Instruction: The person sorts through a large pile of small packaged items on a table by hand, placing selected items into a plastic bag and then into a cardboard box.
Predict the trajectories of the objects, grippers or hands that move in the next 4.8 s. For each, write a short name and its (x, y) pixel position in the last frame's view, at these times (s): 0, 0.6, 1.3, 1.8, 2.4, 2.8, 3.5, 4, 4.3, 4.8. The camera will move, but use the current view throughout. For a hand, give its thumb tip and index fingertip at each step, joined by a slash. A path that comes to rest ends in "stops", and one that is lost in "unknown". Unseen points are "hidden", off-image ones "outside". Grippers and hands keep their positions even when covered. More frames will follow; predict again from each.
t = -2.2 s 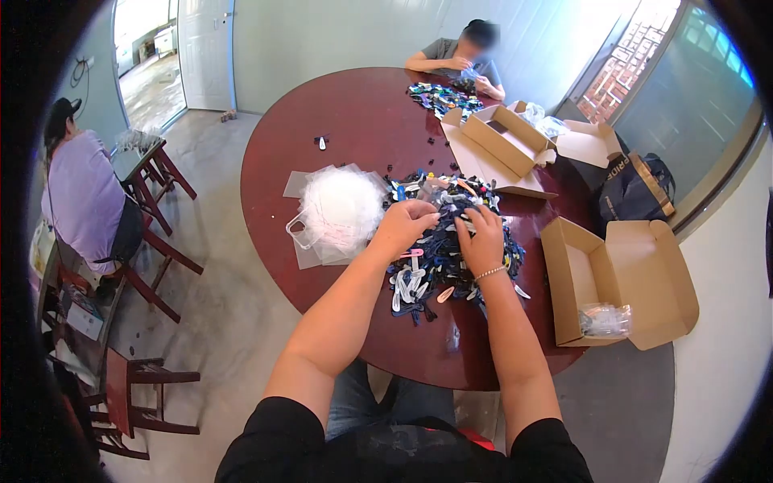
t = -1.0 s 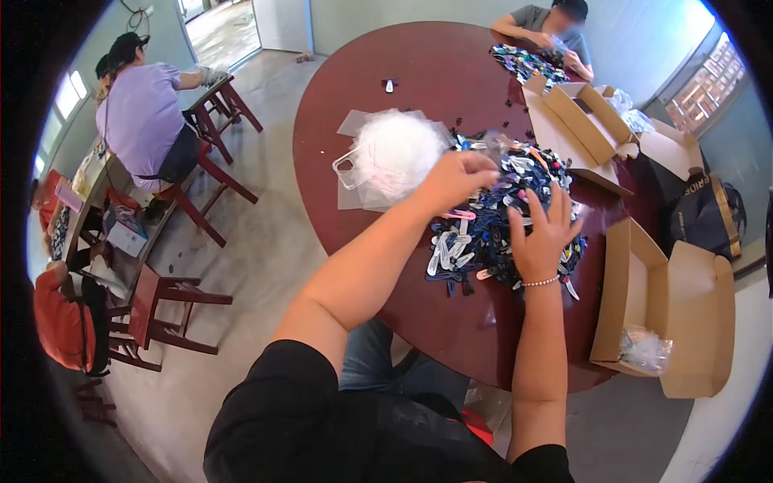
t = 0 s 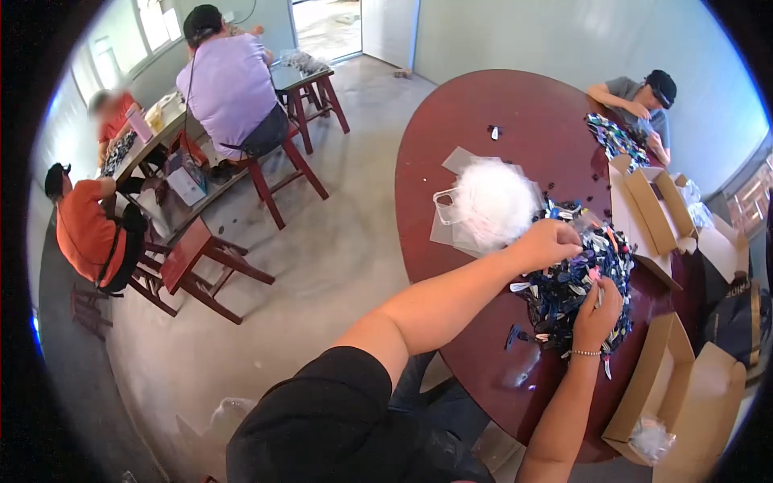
small clear plastic bag: (582, 227) (592, 236) (593, 242) (594, 245) (603, 258) (583, 255) (572, 250) (567, 240) (563, 236) (561, 226)
pink hair clip: (594, 275) (589, 275) (589, 276) (586, 274) (603, 279) (613, 282) (614, 283) (600, 276) (605, 272) (617, 265)
left hand: (579, 252)/(576, 250) (579, 261)/(578, 255) (579, 263)/(578, 258) (583, 267)/(578, 263) (588, 273)/(585, 269) (578, 274)/(578, 265) (572, 246)/(575, 238) (565, 243)/(567, 234) stops
right hand: (596, 285)/(600, 279) (594, 285)/(595, 277) (594, 285)/(594, 275) (587, 284)/(589, 275) (590, 286)/(594, 278) (613, 288)/(617, 288) (612, 291)/(617, 291) (602, 289)/(607, 285) (621, 273)/(624, 272) (604, 232)/(603, 231)

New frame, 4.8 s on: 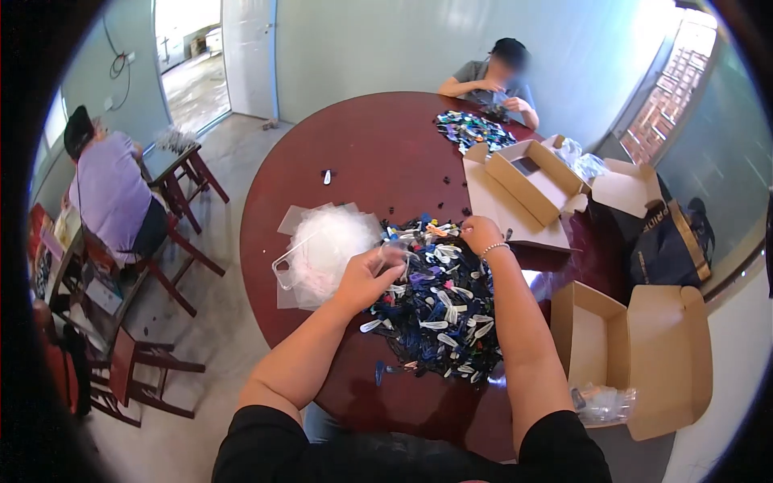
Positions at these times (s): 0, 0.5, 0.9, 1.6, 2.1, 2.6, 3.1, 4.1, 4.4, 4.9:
small clear plastic bag: (391, 256) (418, 267) (413, 274) (423, 279) (435, 296) (439, 304) (545, 318) (595, 403) stops
pink hair clip: (453, 280) (451, 273) (450, 261) (454, 283) (457, 298) (427, 325) (531, 325) hidden hidden hidden
orange hair clip: (459, 246) (434, 258) (417, 285) (427, 302) (434, 314) (439, 328) (540, 335) hidden hidden hidden
left hand: (400, 270)/(402, 256) (419, 300)/(424, 267) (425, 304)/(431, 279) (430, 302)/(442, 292) (433, 331)/(452, 307) (428, 310)/(452, 319) (432, 317)/(451, 310) (440, 330)/(441, 333) (426, 344)/(419, 344) (422, 343)/(413, 342)
right hand: (463, 234)/(463, 233) (441, 262)/(442, 250) (442, 250)/(448, 233) (459, 305)/(462, 294) (471, 306)/(481, 300) (458, 297)/(473, 275) (558, 319)/(563, 318) (546, 369)/(550, 366) (406, 305)/(403, 289) (348, 240)/(363, 227)

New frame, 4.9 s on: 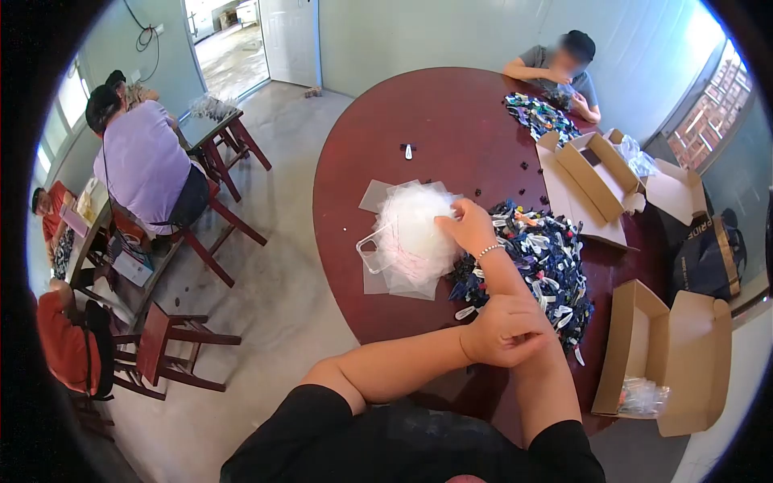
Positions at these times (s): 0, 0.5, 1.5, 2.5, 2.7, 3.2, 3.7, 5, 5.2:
small clear plastic bag: (440, 215) (460, 197) (526, 265) (537, 294) (543, 294) (531, 297) (524, 296) (524, 290) (522, 287)
left hand: (546, 337)/(540, 336) (548, 315)/(540, 317) (523, 286)/(525, 285) (524, 297)/(527, 293) (528, 308)/(531, 307) (529, 299)/(539, 288) (520, 302)/(546, 271) (523, 306)/(532, 277) (519, 302)/(529, 274)
right hand: (440, 221)/(454, 208) (484, 198)/(487, 200) (542, 284)/(548, 271) (565, 296)/(570, 291) (569, 295)/(570, 283) (545, 319)/(540, 309) (516, 333)/(516, 301) (594, 333)/(596, 335) (597, 336)/(597, 338)

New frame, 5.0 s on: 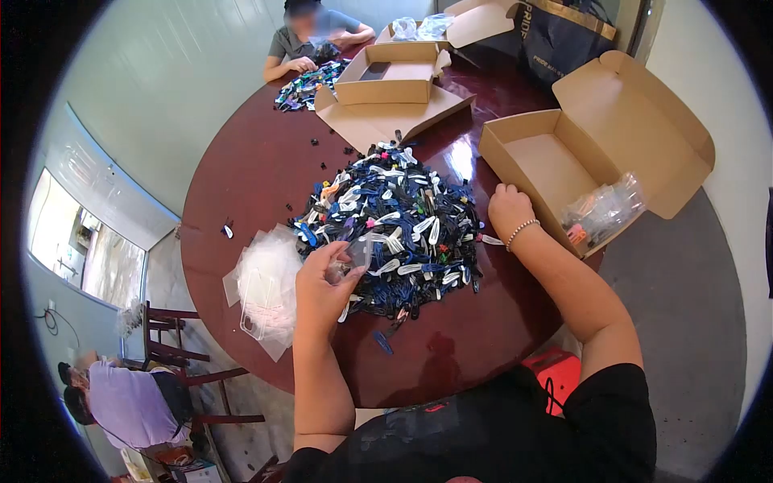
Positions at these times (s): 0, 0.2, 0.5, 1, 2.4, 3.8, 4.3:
small clear plastic bag: (349, 260) (348, 258) (352, 260) (353, 259) (373, 261) (386, 264) (368, 255)
left hand: (364, 270)/(344, 243) (359, 270)/(342, 243) (363, 270)/(346, 243) (364, 270)/(347, 243) (381, 278)/(363, 244) (383, 283)/(370, 247) (371, 269)/(351, 238)
right hand: (495, 203)/(500, 202) (500, 204)/(502, 204) (500, 212)/(499, 207) (501, 226)/(497, 218) (416, 243)/(412, 233) (427, 266)/(422, 251) (455, 251)/(450, 236)

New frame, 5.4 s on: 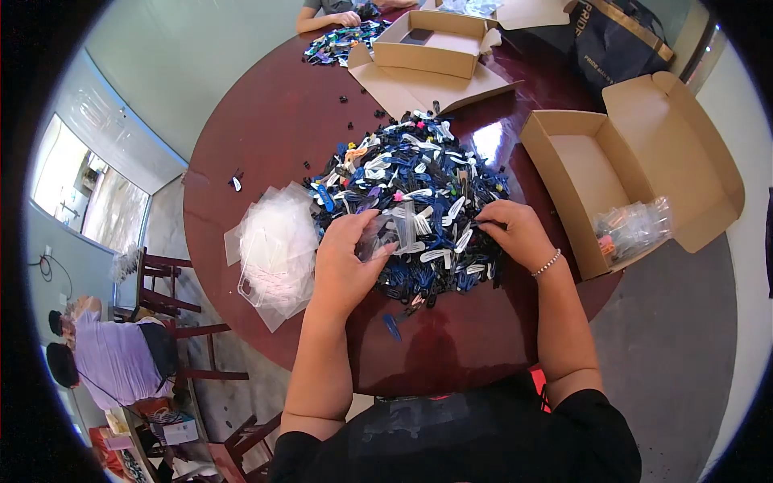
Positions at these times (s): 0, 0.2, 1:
right hand: (482, 228)/(481, 218) (490, 223)/(486, 215) (454, 223)/(458, 220)

